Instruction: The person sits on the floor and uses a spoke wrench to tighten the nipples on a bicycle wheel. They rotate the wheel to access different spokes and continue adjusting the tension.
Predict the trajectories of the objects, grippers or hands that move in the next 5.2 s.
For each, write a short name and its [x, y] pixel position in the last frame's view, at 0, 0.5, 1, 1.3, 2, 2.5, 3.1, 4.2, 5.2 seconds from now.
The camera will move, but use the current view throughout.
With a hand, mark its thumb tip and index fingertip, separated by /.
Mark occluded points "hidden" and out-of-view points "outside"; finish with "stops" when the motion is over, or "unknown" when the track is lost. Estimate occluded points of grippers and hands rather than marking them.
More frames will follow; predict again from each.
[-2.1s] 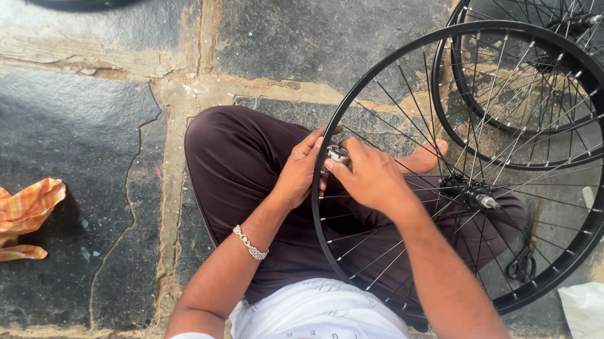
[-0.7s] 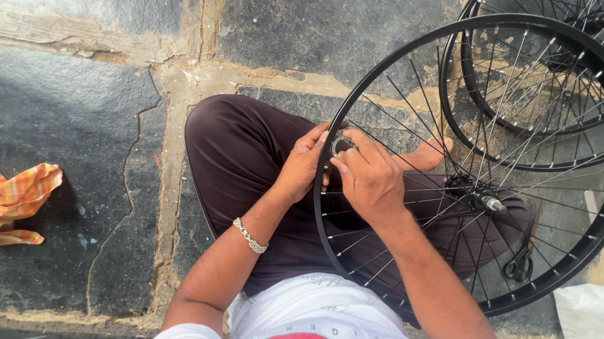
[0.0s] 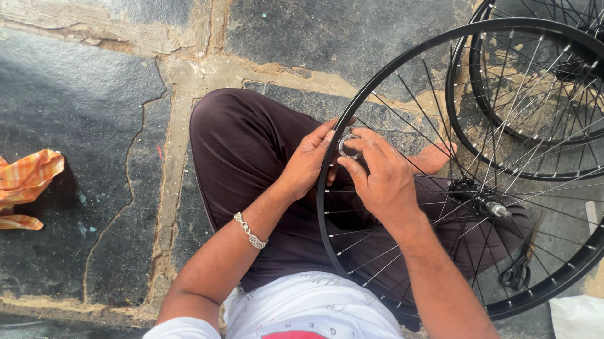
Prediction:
black spoked bicycle wheel: [478, 199] [476, 195] [476, 197] [477, 199] [477, 197] [478, 199] [489, 207] stops
round silver spoke wrench: [350, 146] [346, 145] [351, 136] [350, 144] [351, 144] [350, 143] [374, 136] [377, 135] [362, 156]
left hand: [334, 131]/[351, 120] [332, 129]/[349, 117] [335, 130]/[351, 118] [335, 129]/[350, 119] [334, 129]/[349, 118] [337, 127]/[351, 115] [345, 154]/[359, 147] [345, 149]/[362, 151] [343, 148]/[359, 150]
right hand: [341, 158]/[351, 139] [340, 154]/[352, 127] [358, 144]/[357, 132] [356, 130]/[348, 141] [347, 148]/[358, 140] [349, 146]/[360, 147] [364, 146]/[378, 138] [382, 140]/[382, 129] [365, 165]/[369, 155]

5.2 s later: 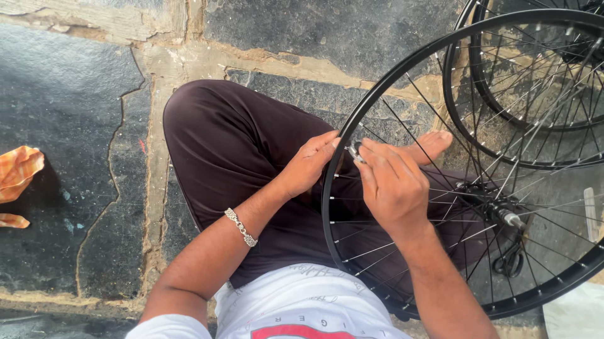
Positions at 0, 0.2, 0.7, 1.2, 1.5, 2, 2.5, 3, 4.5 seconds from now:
left hand: [338, 141]/[356, 142] [339, 141]/[355, 147] [337, 139]/[353, 147] [333, 138]/[350, 145] [332, 139]/[348, 146] [328, 142]/[347, 148] [333, 141]/[349, 150] [339, 140]/[354, 151] [340, 149]/[348, 128]
right hand: [360, 160]/[365, 150] [359, 155]/[364, 146] [355, 164]/[359, 153] [347, 164]/[359, 132] [341, 163]/[359, 136] [344, 171]/[356, 153] [353, 159]/[362, 140] [355, 161]/[369, 135] [351, 166]/[366, 139]

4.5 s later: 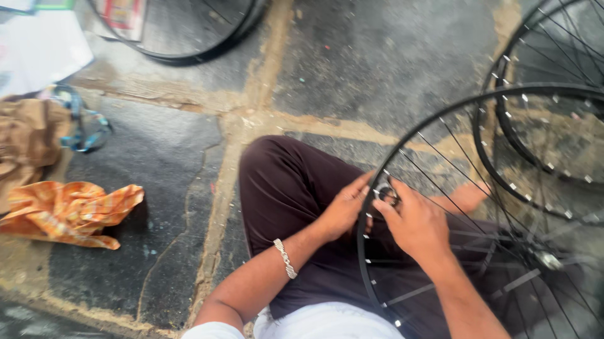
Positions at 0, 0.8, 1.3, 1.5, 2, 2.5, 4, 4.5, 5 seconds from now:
black spoked bicycle wheel: [527, 249] [516, 239] [515, 240] [513, 239] [519, 240] [523, 242] [508, 237] [511, 239] [505, 241]
round silver spoke wrench: [385, 194] [379, 187] [378, 188] [377, 188] [383, 186] [385, 190] [379, 186] [375, 191] [372, 191]
right hand: [378, 201]/[392, 179] [377, 194]/[385, 193] [376, 193]/[384, 180] [378, 191]/[385, 183] [380, 189]/[384, 174] [378, 195]/[392, 179] [377, 192]/[385, 184] [377, 180]/[381, 186] [370, 201]/[376, 195]

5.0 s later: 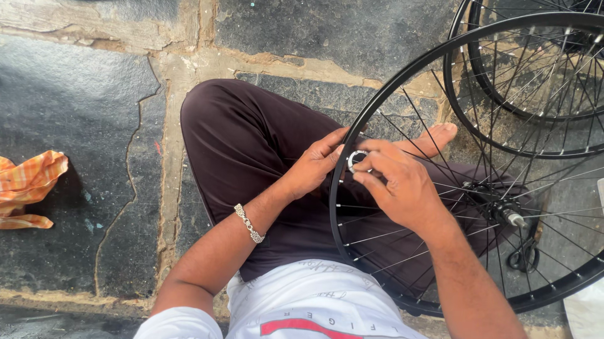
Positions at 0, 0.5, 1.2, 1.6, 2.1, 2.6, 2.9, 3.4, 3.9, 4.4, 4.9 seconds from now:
round silver spoke wrench: [359, 162] [360, 163] [358, 162] [360, 161] [361, 165] [360, 161] [360, 161] [359, 163] [360, 161] [374, 184] [360, 153]
left hand: [346, 147]/[361, 128] [348, 148]/[361, 128] [347, 146]/[361, 127] [346, 144]/[358, 125] [347, 148]/[360, 127] [346, 146]/[359, 126] [347, 145]/[360, 123] [348, 145]/[359, 125] [347, 144]/[360, 124] [335, 170]/[352, 161] [348, 139]/[362, 125]
right hand: [357, 174]/[363, 166] [356, 172]/[372, 162] [358, 175]/[363, 163] [358, 165]/[368, 145] [353, 175]/[367, 159] [350, 172]/[362, 146] [351, 171]/[363, 149] [353, 169]/[368, 163] [352, 174]/[364, 170] [372, 192]/[383, 185] [367, 149]/[370, 151]

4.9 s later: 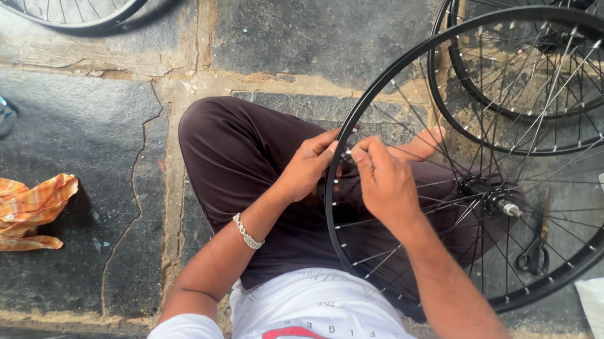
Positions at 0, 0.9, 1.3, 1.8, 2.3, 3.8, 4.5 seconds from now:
left hand: [340, 144]/[353, 130] [337, 146]/[350, 132] [335, 146]/[346, 133] [337, 146]/[347, 130] [338, 147]/[347, 130] [336, 146]/[346, 130] [343, 173]/[337, 149]
right hand: [356, 151]/[361, 153] [351, 156]/[355, 155] [351, 167]/[352, 160] [353, 161]/[358, 154] [353, 167]/[355, 164] [345, 169]/[355, 154] [350, 159]/[355, 140]

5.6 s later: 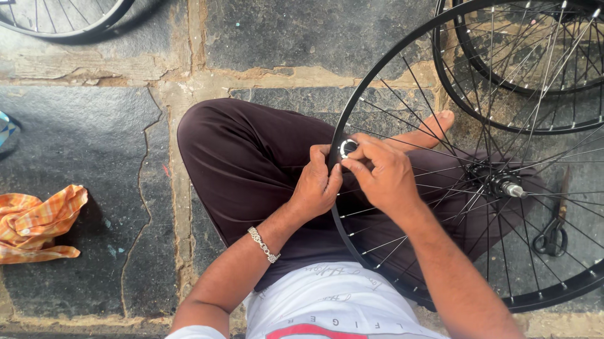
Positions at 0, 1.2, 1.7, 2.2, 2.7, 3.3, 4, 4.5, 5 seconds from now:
black spoked bicycle wheel: [493, 180] [494, 182] [492, 184] [491, 184] [493, 179] [507, 171] [495, 179] [496, 178] [494, 173]
round silver spoke wrench: [349, 149] [352, 170] [345, 170] [345, 173] [347, 171] [354, 160] [352, 147] stops
left hand: [340, 167]/[334, 151] [327, 161]/[335, 143] [333, 165]/[337, 143] [331, 163]/[336, 141] [328, 153]/[333, 125] [348, 183]/[337, 144] [336, 171]/[328, 141] stops
right hand: [345, 161]/[355, 157] [351, 172]/[350, 162] [349, 159]/[351, 166] [349, 159]/[351, 164] [342, 181]/[351, 160] [358, 161]/[365, 159] [352, 157]/[357, 152] [345, 157]/[352, 134] [350, 163]/[358, 152]

